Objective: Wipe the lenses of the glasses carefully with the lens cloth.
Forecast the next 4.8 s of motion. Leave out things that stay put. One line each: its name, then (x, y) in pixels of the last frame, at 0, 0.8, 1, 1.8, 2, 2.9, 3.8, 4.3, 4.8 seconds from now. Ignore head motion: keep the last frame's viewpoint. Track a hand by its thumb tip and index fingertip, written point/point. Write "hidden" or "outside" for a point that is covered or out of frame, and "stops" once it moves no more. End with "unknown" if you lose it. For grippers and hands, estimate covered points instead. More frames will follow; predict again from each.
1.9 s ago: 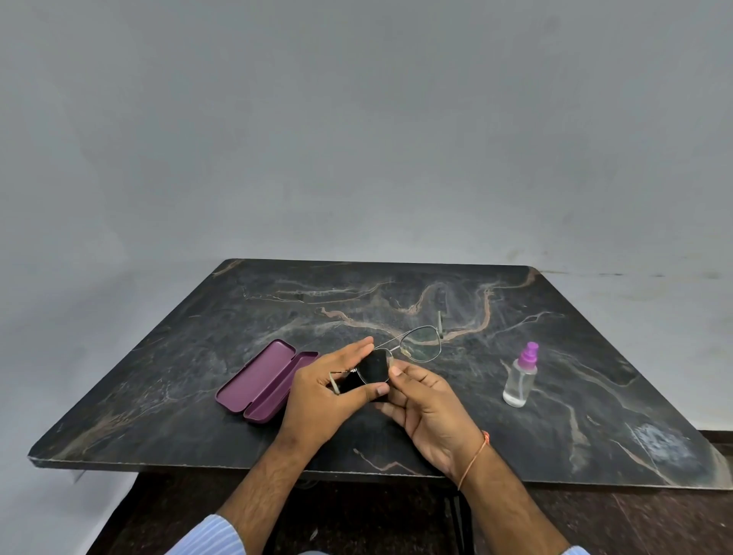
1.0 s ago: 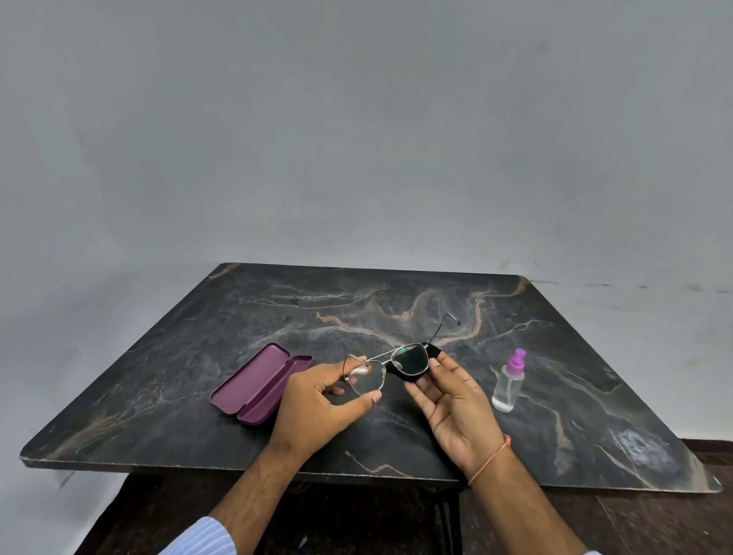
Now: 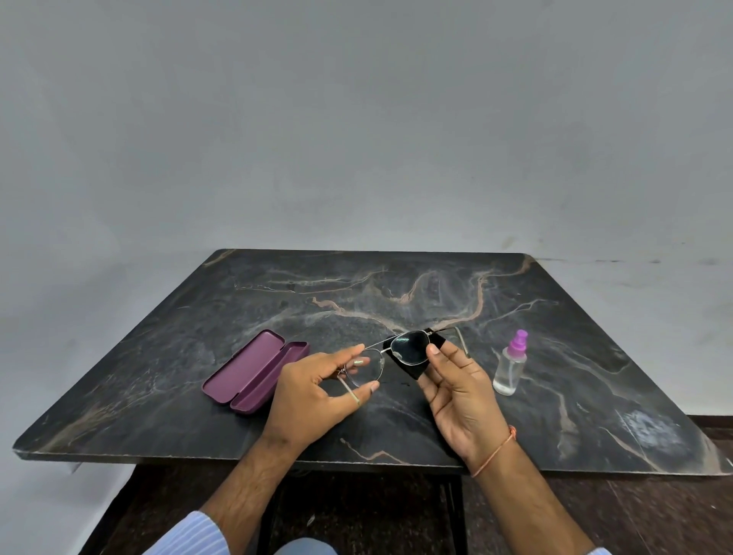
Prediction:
black lens cloth: (413, 351) (397, 353) (411, 357) (405, 350) (397, 359) (400, 345) (393, 345) (410, 354) (402, 348)
right hand: (424, 350)/(420, 342) (426, 348)/(407, 343) (423, 351)/(413, 343) (425, 350)/(414, 340) (424, 348)/(405, 346) (424, 352)/(417, 341) (423, 350)/(415, 328) (422, 350)/(430, 331) (419, 351)/(420, 328)

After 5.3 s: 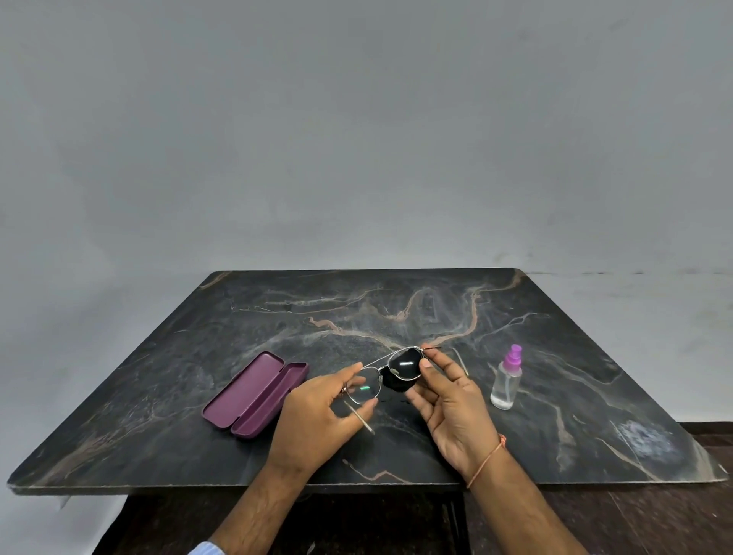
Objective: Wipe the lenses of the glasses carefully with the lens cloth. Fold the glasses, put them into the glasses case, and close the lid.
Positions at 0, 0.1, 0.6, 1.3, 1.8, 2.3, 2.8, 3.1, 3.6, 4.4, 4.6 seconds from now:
black lens cloth: (401, 372) (403, 376) (424, 411) (428, 426) stops
right hand: (418, 366)/(416, 351) (417, 365)/(417, 351) (429, 396)/(437, 375) (443, 363)/(434, 350) (411, 372)/(404, 359) (397, 380)/(394, 370) (378, 415)/(374, 364) (376, 412)/(371, 391) (421, 384)/(420, 373) stops

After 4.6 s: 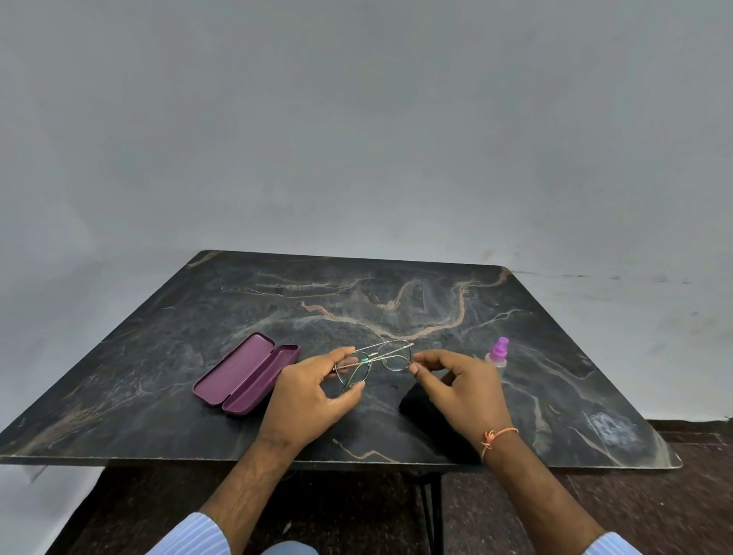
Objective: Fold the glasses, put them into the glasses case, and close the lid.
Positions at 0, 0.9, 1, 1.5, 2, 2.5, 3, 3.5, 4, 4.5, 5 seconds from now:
metal-framed glasses: (376, 358) (366, 357) (365, 358) (367, 361) (374, 367) (379, 380) (383, 381) (371, 381) (366, 391) stops
black lens cloth: (420, 407) (420, 407) (420, 407) (420, 407) (420, 407) (420, 407) (420, 407) (420, 407) (420, 407) (427, 409) (384, 395)
left hand: (359, 388)/(354, 346) (354, 380)/(352, 339) (354, 381)/(353, 340) (356, 387)/(359, 347) (357, 397)/(372, 359) (370, 410)/(379, 358) (373, 400)/(374, 351) (364, 377)/(367, 352) (359, 373)/(364, 353) (359, 372)/(363, 358) (351, 393)/(367, 415)
right hand: (413, 367)/(413, 362) (401, 361)/(401, 360) (399, 361)/(398, 357) (395, 365)/(389, 360) (372, 345)/(390, 362) (379, 359)/(382, 367) (381, 371)/(387, 371) (383, 372)/(395, 366) (427, 373)/(432, 370) (427, 411)/(433, 409) (405, 385)/(405, 382)

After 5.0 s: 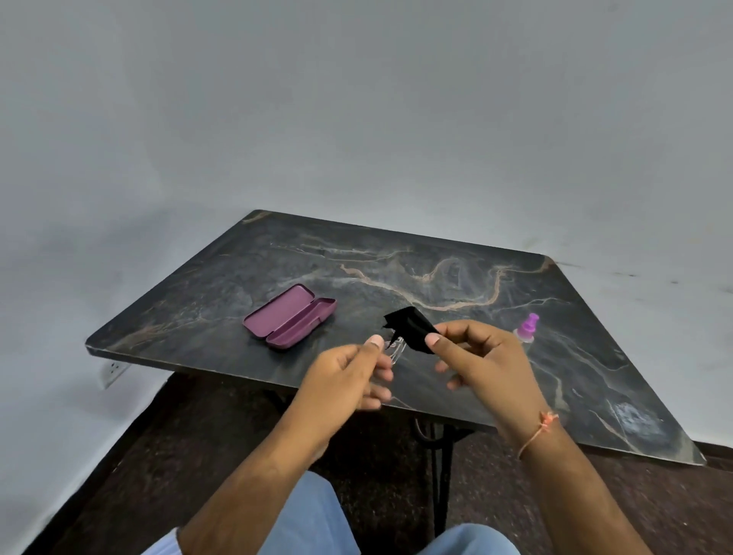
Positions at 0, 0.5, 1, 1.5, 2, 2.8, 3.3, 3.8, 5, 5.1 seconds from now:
black lens cloth: (412, 328) (334, 366) (281, 360) (257, 325) (268, 296) (286, 315) (286, 314) (296, 318) (326, 319) (327, 320)
purple glasses case: (290, 317) (290, 317) (290, 317) (290, 317) (290, 317) (300, 317) (300, 314) (307, 317) (334, 317) (334, 317)
left hand: (381, 337)/(393, 360) (335, 350)/(354, 351) (296, 334)/(314, 334) (295, 331)/(290, 308) (277, 310)/(273, 311) (283, 336)/(279, 319) (270, 341)/(275, 334) (273, 340)/(283, 334) (300, 333)/(309, 321) (299, 337)/(306, 325)
right hand: (432, 337)/(432, 334) (367, 386)/(361, 361) (333, 342)/(331, 341) (307, 313)/(304, 320) (309, 288)/(313, 282) (334, 322)/(336, 307) (322, 328)/(325, 314) (339, 337)/(338, 336) (362, 343)/(363, 340) (363, 342)/(365, 340)

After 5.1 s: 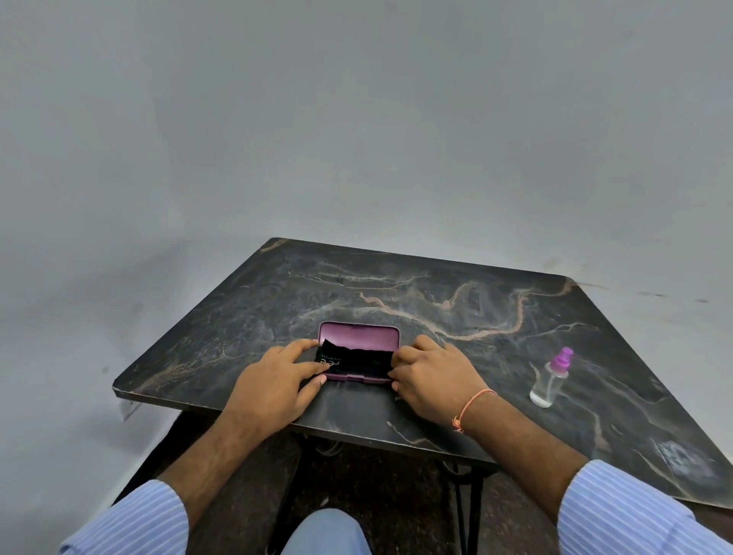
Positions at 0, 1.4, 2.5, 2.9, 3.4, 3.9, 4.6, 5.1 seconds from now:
metal-framed glasses: hidden (420, 377) (436, 356) (426, 377) (422, 386) (424, 384) (428, 384) hidden
black lens cloth: (356, 362) (423, 384) (423, 384) (423, 384) (423, 384) (423, 384) (423, 384) hidden
purple glasses case: (359, 352) (351, 350) (422, 375) (426, 373) (429, 372) (430, 373) (436, 377) (438, 383)
left hand: (324, 374)/(329, 361) (319, 382)/(319, 369) (392, 404)/(371, 336) (395, 407)/(387, 347) (397, 408)/(392, 347) (398, 405)/(389, 344) (399, 406)/(390, 354) (400, 403)/(391, 370)
right hand: (390, 380)/(390, 375) (419, 374)/(437, 384) (439, 355)/(435, 347) (433, 368)/(420, 362) (425, 376)/(409, 360) (436, 380)/(420, 354) (459, 369)/(454, 349) (453, 402)/(451, 378)

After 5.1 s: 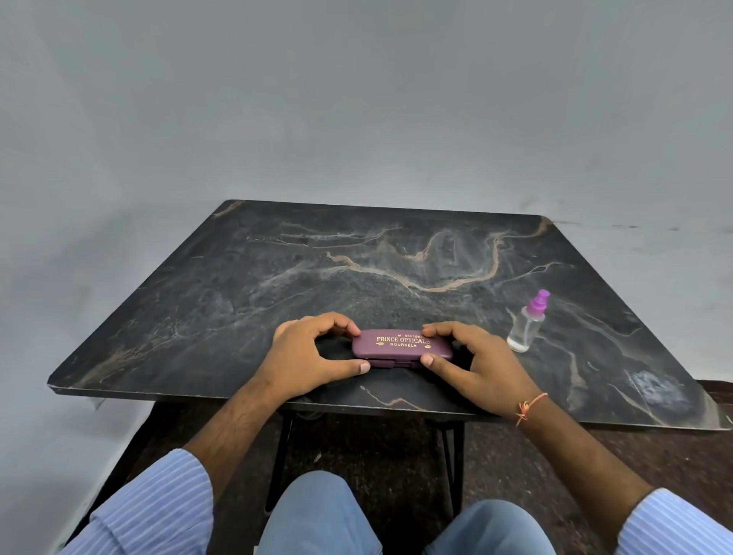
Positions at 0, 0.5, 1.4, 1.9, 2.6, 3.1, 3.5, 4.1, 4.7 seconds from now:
left hand: (370, 366)/(360, 332) (371, 357)/(362, 332) (375, 352)/(367, 328) (378, 351)/(366, 328) (380, 373)/(379, 323) (387, 367)/(390, 325) (387, 362)/(389, 324) (377, 367)/(372, 305) (394, 373)/(371, 315)
right hand: (426, 359)/(424, 333) (425, 366)/(430, 335) (425, 352)/(416, 336) (423, 358)/(418, 340) (424, 355)/(418, 338) (414, 369)/(408, 331) (413, 366)/(405, 331) (440, 371)/(448, 313) (431, 364)/(444, 315)

